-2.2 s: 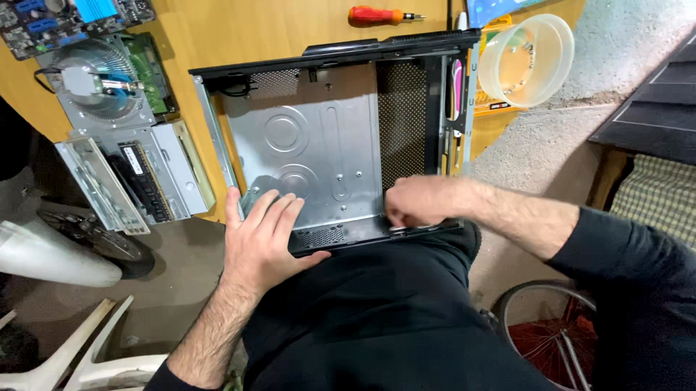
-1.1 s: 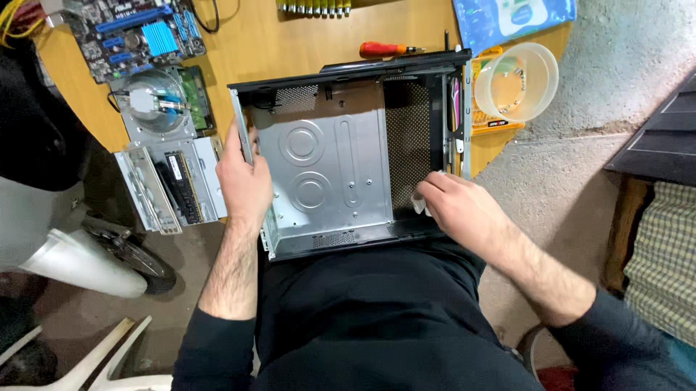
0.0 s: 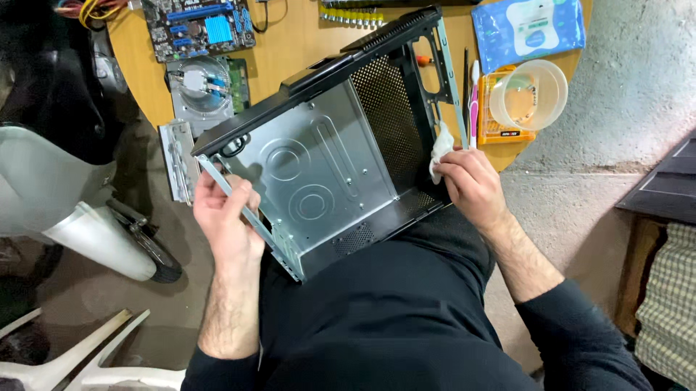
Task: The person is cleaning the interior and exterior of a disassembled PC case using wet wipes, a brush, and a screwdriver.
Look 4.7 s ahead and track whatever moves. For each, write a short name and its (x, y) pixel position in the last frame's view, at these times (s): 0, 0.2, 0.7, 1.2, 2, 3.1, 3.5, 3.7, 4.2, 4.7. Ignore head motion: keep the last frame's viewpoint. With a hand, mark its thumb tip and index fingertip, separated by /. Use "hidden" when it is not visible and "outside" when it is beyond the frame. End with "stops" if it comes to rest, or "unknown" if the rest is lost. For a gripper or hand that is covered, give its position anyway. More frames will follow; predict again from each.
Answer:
black metal PC case: (335, 152) (331, 152) (354, 147) (348, 144) (355, 152) (351, 132) (349, 132) (345, 134) (340, 129) (342, 126)
crumpled white wet wipe: (440, 150) (440, 151) (421, 168) (406, 181) (366, 220) (403, 175) (341, 224) (335, 191) (314, 193) (321, 221)
left hand: (248, 184)/(219, 170) (229, 183)/(237, 195) (246, 241)/(261, 231) (232, 204)/(254, 213) (235, 188)/(257, 200) (269, 186)/(264, 207) (265, 181)/(263, 201) (259, 174)/(260, 189) (252, 170)/(258, 193) (232, 176)/(256, 199)
right hand: (440, 164)/(436, 167) (441, 163)/(434, 168) (427, 166)/(423, 170) (402, 212)/(416, 214) (356, 245)/(366, 239) (419, 168)/(420, 175) (352, 223)/(349, 229) (340, 182)/(345, 189) (322, 193)/(324, 197) (327, 215)/(332, 218)

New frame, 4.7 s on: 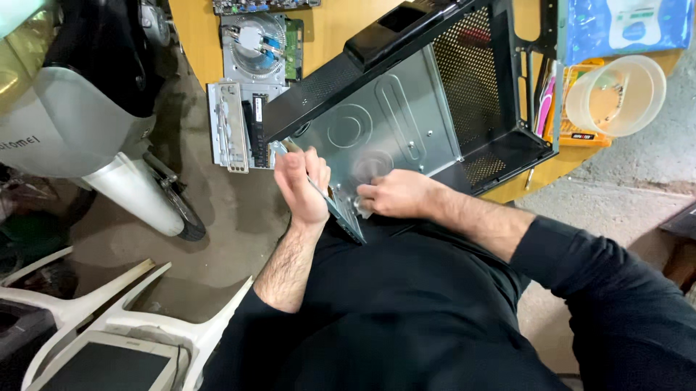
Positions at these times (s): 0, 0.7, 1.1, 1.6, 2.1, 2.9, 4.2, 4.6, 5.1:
black metal PC case: (411, 111) (416, 113) (417, 115) (423, 111) (429, 110) (429, 106) (431, 112) (443, 109) (440, 112)
crumpled white wet wipe: (362, 206) (358, 213) (379, 202) (369, 235) (373, 233) (366, 196) (415, 206) (356, 217) (391, 190)
left hand: (288, 150)/(307, 176) (292, 153)/(309, 175) (293, 156)/(309, 175) (335, 166)/(316, 178) (344, 171)/(318, 184) (346, 162)/(321, 178) (337, 159)/(315, 180) (345, 161)/(329, 178) (341, 156)/(323, 175)
right hand: (370, 201)/(375, 205) (370, 210)/(377, 217) (390, 205)/(393, 207) (368, 234)/(370, 240) (373, 235)/(376, 237) (371, 189)/(373, 192) (418, 214)/(426, 212) (355, 214)/(356, 218) (412, 187)/(415, 196)

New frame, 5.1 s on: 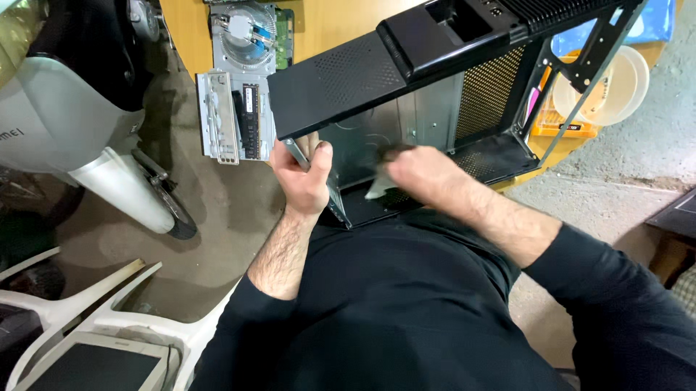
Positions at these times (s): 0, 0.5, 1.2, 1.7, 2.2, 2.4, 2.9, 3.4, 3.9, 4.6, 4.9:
black metal PC case: (426, 98) (414, 102) (407, 107) (425, 109) (431, 116) (437, 130) (418, 137) (406, 132) (409, 126) (418, 122) (418, 122)
crumpled white wet wipe: (381, 180) (386, 207) (459, 155) (508, 143) (526, 161) (534, 169) (557, 192) (520, 176) (474, 183) (429, 181) (467, 151)
left hand: (329, 143)/(312, 163) (322, 140)/(303, 158) (319, 139)/(297, 162) (318, 147)/(299, 170) (326, 164)/(307, 182) (332, 160)/(317, 176) (332, 110)/(322, 117) (333, 90)/(328, 101) (340, 94)/(309, 83) (432, 194)/(426, 170) (457, 164)/(475, 149)
right hand: (402, 177)/(404, 186) (396, 200)/(389, 203) (437, 184)/(456, 173) (445, 186)/(503, 173) (481, 162)/(487, 167) (487, 182)/(488, 187) (533, 177)/(538, 186) (560, 187)/(542, 166) (498, 195)/(492, 178) (439, 205)/(439, 202) (566, 178)/(569, 173)

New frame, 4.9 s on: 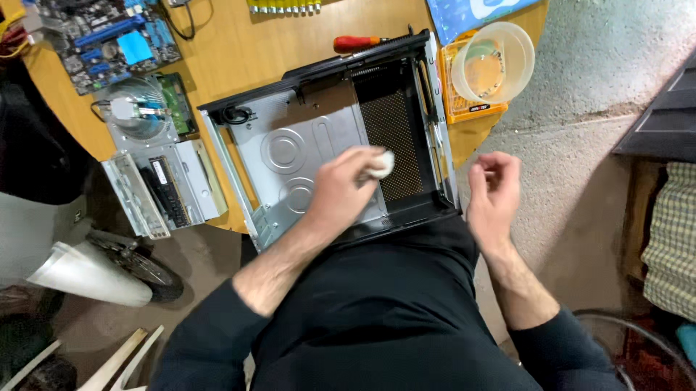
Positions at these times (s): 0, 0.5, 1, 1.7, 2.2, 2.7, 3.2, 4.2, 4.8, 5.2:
black metal PC case: (329, 144) (328, 136) (318, 127) (319, 130) (321, 132) (318, 133) (319, 141) (320, 139) (326, 137) (334, 136)
crumpled white wet wipe: (380, 165) (430, 156) hidden hidden hidden (362, 177) (320, 117) (340, 112) (237, 156) (236, 192)
left hand: (376, 179)/(385, 162) (427, 166)/(426, 170) (432, 182)/(430, 188) (401, 148)/(399, 155) (377, 99)/(381, 101) (376, 182)/(371, 160) (234, 198)/(212, 167) (235, 194)/(207, 164) (203, 174)/(197, 151) (210, 174)/(202, 155)
right hand: (481, 164)/(483, 157) (477, 162)/(460, 165) (453, 152)/(456, 153) (442, 155)/(441, 166) (441, 154)/(442, 167) (371, 185)/(371, 175) (324, 121)/(330, 126) (342, 106)/(342, 108) (243, 166)/(237, 155) (239, 194)/(232, 190)

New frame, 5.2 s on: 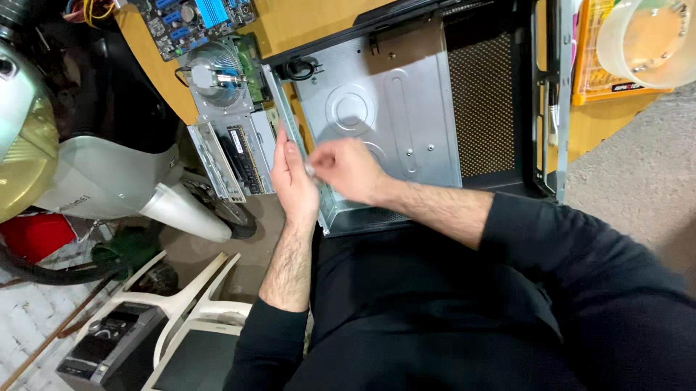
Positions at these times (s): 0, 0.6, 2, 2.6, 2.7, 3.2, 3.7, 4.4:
crumpled white wet wipe: (311, 168) (324, 187) (328, 218) (333, 208) (330, 213) (326, 216) (327, 199) (477, 206)
left hand: (288, 150)/(281, 127) (289, 150)/(283, 126) (305, 185)/(301, 155) (307, 183)/(305, 153) (305, 184)/(304, 156) (301, 184)/(299, 156) (304, 183)/(302, 154) (325, 165)/(314, 145)
right hand: (313, 171)/(307, 166) (326, 182)/(323, 176) (331, 221)/(329, 219) (339, 203)/(340, 199) (334, 208)/(336, 205) (329, 226)/(322, 217) (330, 190)/(326, 189) (451, 219)/(468, 194)

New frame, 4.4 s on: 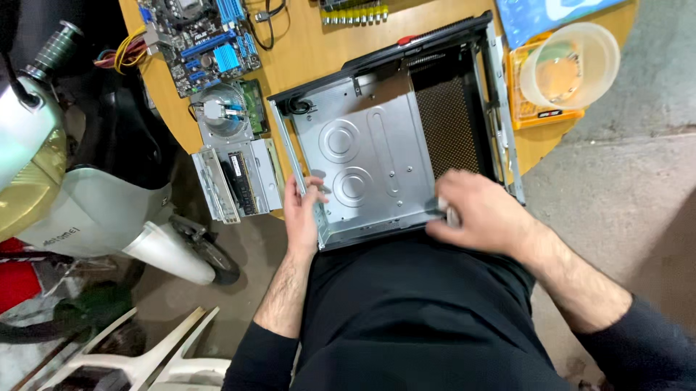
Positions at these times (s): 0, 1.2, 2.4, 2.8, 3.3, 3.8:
black metal PC case: (394, 136) (316, 142) (319, 117) (324, 121) (331, 122) (332, 124)
crumpled white wet wipe: (449, 213) (383, 191) (348, 135) (358, 135) (365, 131) hidden
left hand: (313, 187)/(303, 171) (377, 302)/(280, 228) (297, 247)/(226, 172) (307, 247)/(231, 180) (309, 248)/(241, 179) (316, 254)/(251, 187)
right hand: (429, 225)/(441, 203) (336, 214)/(383, 197) (356, 131)/(347, 133) (372, 133)/(368, 141) (377, 121)/(378, 132) (362, 136)/(364, 139)

